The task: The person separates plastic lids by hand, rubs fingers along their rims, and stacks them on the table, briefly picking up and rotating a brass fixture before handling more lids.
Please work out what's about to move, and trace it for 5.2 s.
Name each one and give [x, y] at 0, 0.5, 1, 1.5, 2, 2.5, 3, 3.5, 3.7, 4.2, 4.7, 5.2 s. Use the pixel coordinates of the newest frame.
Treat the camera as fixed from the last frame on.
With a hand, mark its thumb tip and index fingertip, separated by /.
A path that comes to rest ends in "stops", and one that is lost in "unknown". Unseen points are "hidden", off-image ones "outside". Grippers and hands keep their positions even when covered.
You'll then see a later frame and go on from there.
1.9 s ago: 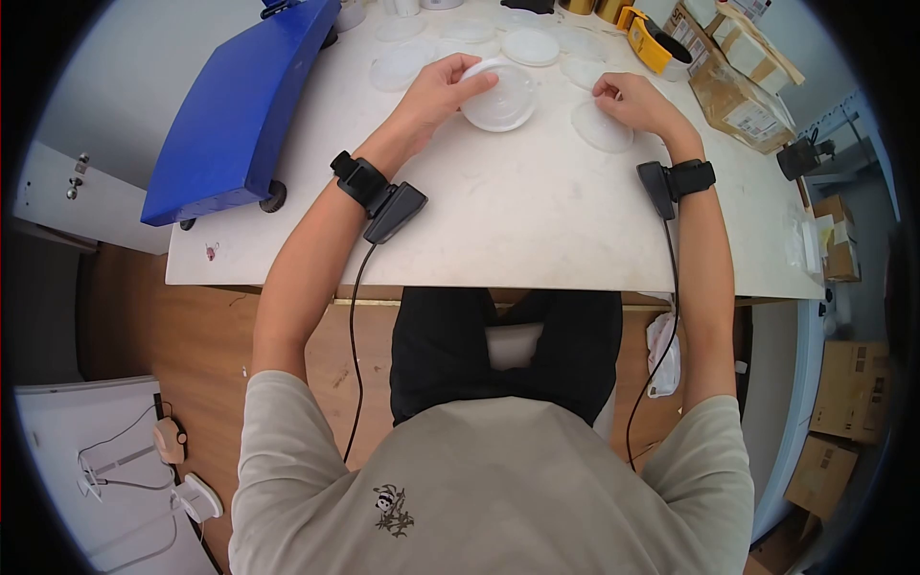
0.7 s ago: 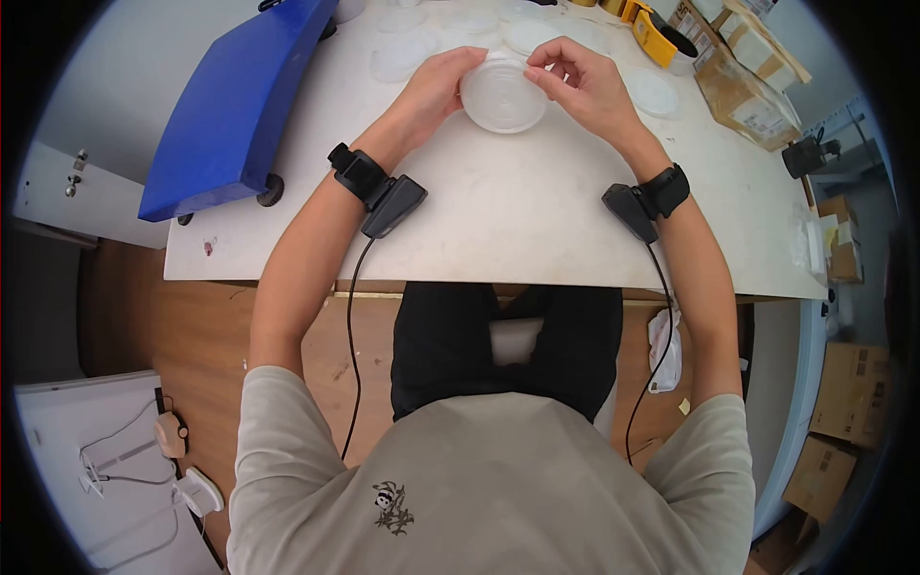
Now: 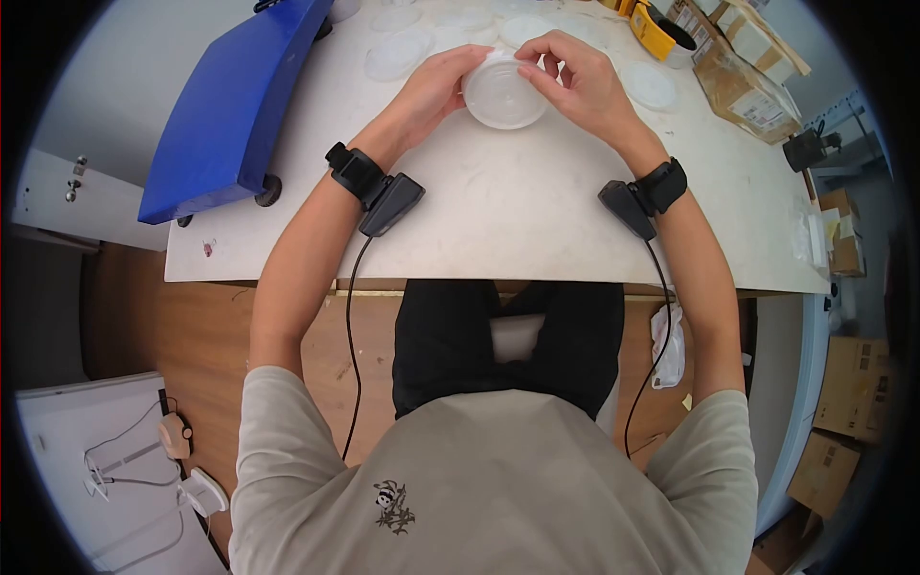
stack of translucent plastic lids: [503, 92] [507, 91] [504, 86] [507, 87] [500, 62] [509, 51] [496, 74] stops
clear round plastic lid: [651, 89] [651, 89] [651, 89] [651, 89] [651, 89] [651, 89] [651, 89] [621, 83] [612, 80] [611, 74] [563, 86] [542, 89]
left hand: [480, 51]/[501, 58] [505, 70]/[508, 61] [497, 60]/[503, 56] [500, 62]/[507, 55] [488, 48]/[494, 41] [499, 66]/[496, 54] [487, 57]/[483, 55] [484, 57]/[487, 60] [483, 56]/[486, 60] [481, 55]/[486, 60] [480, 52]/[487, 56] [472, 44]/[488, 54]
right hand: [525, 72]/[525, 61] [527, 69]/[531, 58] [532, 61]/[536, 41] [525, 69]/[523, 70] [519, 74]/[528, 82] [525, 66]/[527, 63] [575, 50]/[576, 36] [588, 75]/[614, 43] [584, 78]/[606, 37] [594, 96]/[605, 48] [550, 93]/[562, 47] [558, 63]/[556, 58]

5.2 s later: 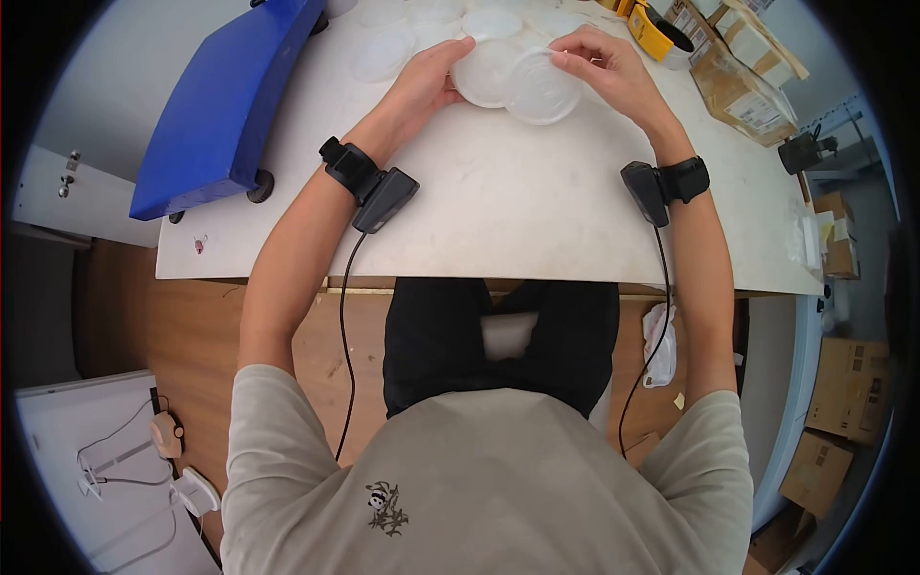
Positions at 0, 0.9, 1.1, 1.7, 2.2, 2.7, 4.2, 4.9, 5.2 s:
stack of translucent plastic lids: [489, 72] [501, 86] [501, 85] [505, 84] [502, 76] [517, 91] [530, 91] [496, 54] [501, 61]
clear round plastic lid: [542, 86] [505, 91] [506, 89] hidden hidden hidden hidden hidden hidden
left hand: [471, 40]/[485, 51] [477, 48]/[498, 59] [477, 47]/[499, 59] [505, 74]/[506, 62] [497, 58]/[502, 52] [515, 78]/[516, 65] [508, 65]/[513, 75] [459, 37]/[478, 48] [466, 44]/[482, 54]
right hand: [556, 61]/[554, 56] [524, 75]/[540, 65] [525, 74]/[543, 65] [527, 70]/[542, 62] [519, 76]/[527, 74] [535, 62]/[528, 71] [542, 51]/[524, 50] [543, 52]/[526, 27] [533, 73]/[522, 40]

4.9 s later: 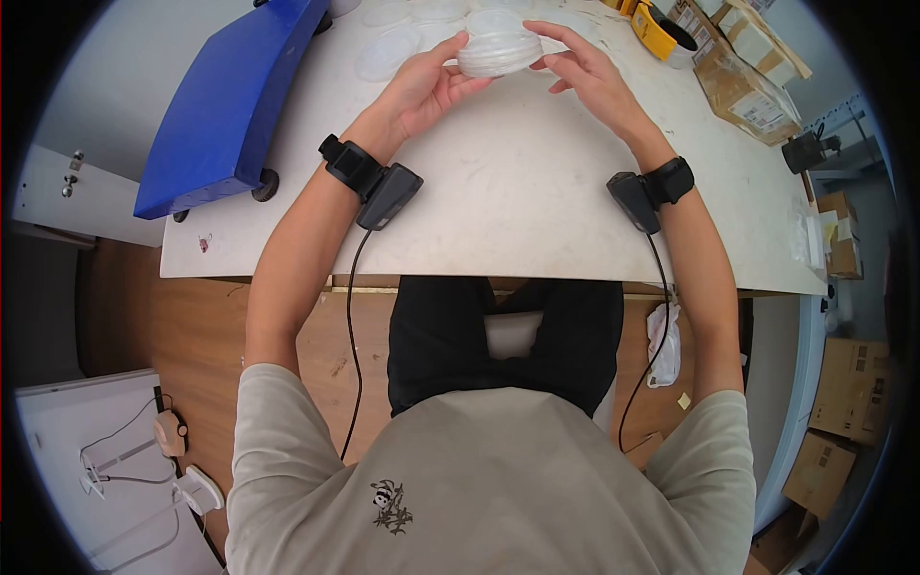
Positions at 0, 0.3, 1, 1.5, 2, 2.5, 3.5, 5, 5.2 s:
stack of translucent plastic lids: [499, 53] [504, 60] [518, 49] [514, 44] [528, 74] [522, 132] [522, 162] [517, 176] [517, 176]
left hand: [462, 36]/[481, 48] [469, 44]/[485, 53] [473, 34]/[490, 44] [501, 66]/[501, 35] [435, 4]/[472, 5] [457, 18]/[478, 15] [690, 457]/[678, 466] [426, 61]/[396, 16] [485, 39]/outside
right hand: [546, 51]/[529, 26] [536, 72]/[524, 39] [540, 67]/[526, 32] [540, 63]/[531, 33] [534, 92]/[533, 59] [527, 123]/[528, 93] [540, 190]/[495, 136] [582, 79]/[594, 44] [577, 77]/[590, 41]

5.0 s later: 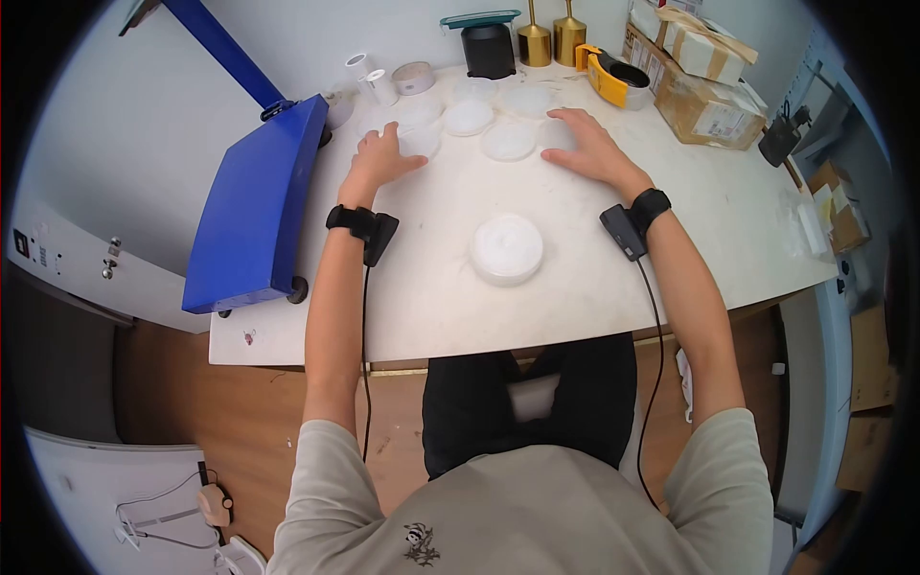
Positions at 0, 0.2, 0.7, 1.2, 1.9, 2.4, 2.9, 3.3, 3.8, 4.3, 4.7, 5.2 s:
whitish round plastic lid: [469, 116] [469, 116] [469, 103] [453, 142] [445, 156] [447, 165] [454, 161] [463, 161] [451, 160] [456, 161] stops
clear round plastic lid: [558, 137] [557, 141] [565, 145] [555, 145] [544, 144] [540, 142] [534, 151] [530, 154] [526, 154] [528, 155] [482, 173] [477, 177]
left hand: [419, 163]/[388, 125] [461, 136]/[439, 95] [478, 130]/[461, 79] [478, 164]/[434, 106] [472, 186]/[430, 128] [459, 162]/[432, 139] [457, 151]/[458, 147] [462, 154]/[468, 150] [452, 144]/[457, 143] [439, 131]/[451, 140] [446, 131]/[458, 138] [451, 131]/[466, 138]
right hand: [548, 152]/[553, 115] [542, 152]/[548, 114] [542, 157]/[548, 118] [544, 146]/[554, 115] [547, 143]/[568, 115] [547, 150]/[558, 108] [549, 125]/[544, 103] [548, 125]/[539, 107] [560, 126]/[539, 103] [555, 125]/[539, 105] [509, 148]/[502, 129] [511, 150]/[499, 135]

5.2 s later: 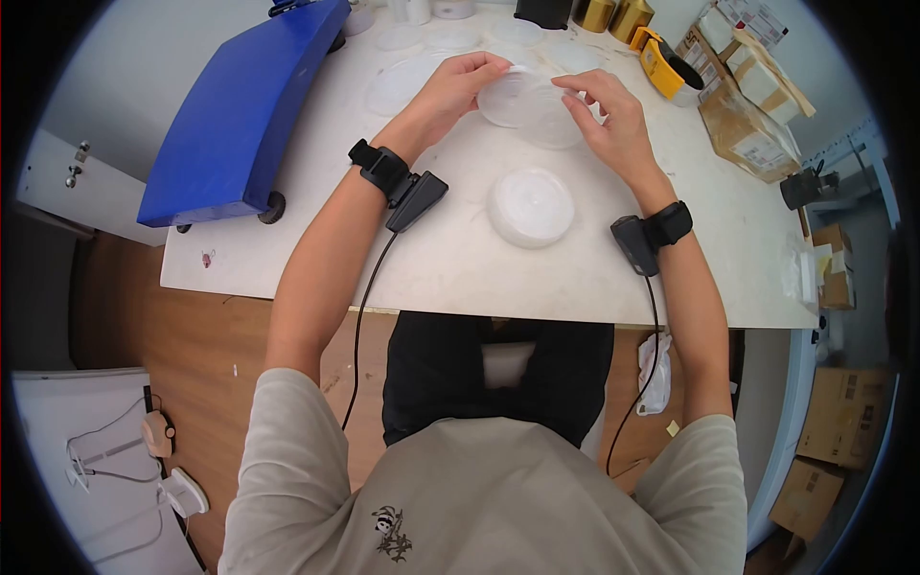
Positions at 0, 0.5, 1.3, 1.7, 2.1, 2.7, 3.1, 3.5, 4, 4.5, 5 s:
whitish round plastic lid: [512, 98] [530, 108] [531, 111] [535, 110] [541, 108] [539, 111] [543, 109] [529, 88] [487, 72] [487, 70] [494, 78]
left hand: [504, 61]/[516, 74] [521, 68]/[535, 82] [518, 70]/[535, 80] [522, 71]/[534, 81] [534, 76]/[540, 81] [535, 84]/[539, 83] unknown
right hand: [567, 101]/[560, 82] [557, 99]/[562, 80] [558, 102]/[567, 82] [561, 98]/[571, 78] [566, 95]/[575, 80] [563, 95]/[569, 96] [563, 95]/[573, 100] [580, 85]/[580, 83] [580, 105]/[578, 98] [561, 128]/[577, 83] [580, 101]/[581, 84]

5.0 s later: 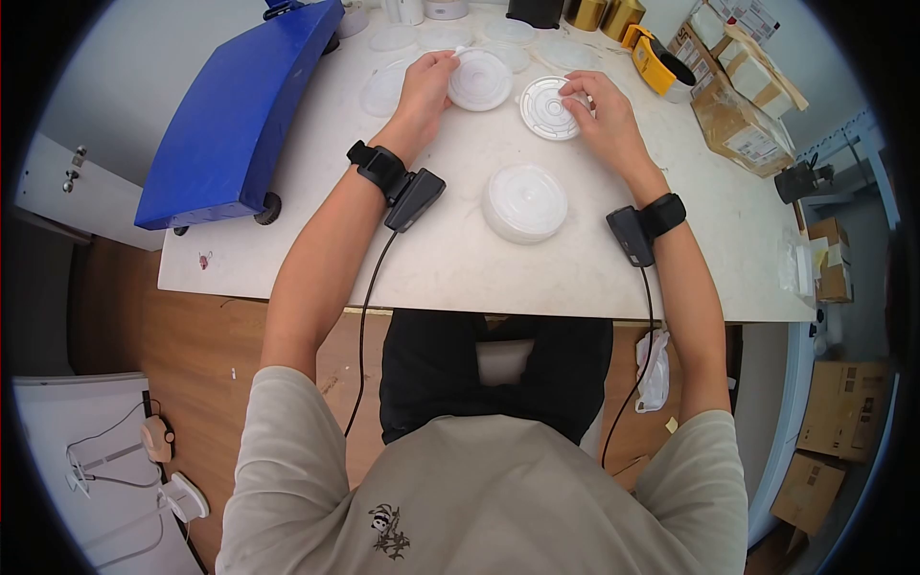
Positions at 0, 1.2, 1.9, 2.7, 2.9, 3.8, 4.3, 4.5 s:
whitish round plastic lid: [479, 81] [504, 102] [511, 103] [518, 98] [518, 98] [522, 99] [526, 95] [515, 86]
clear round plastic lid: [552, 108] [539, 106] [538, 110] [527, 102] [524, 102] [522, 100] hidden hidden
left hand: [456, 59]/[460, 56] [502, 78]/[521, 81] [523, 81]/[528, 88] [504, 75]/[522, 64] [497, 72]/[509, 55] [514, 79]/[514, 66] [518, 89]/[520, 82] [508, 78]/[510, 77]

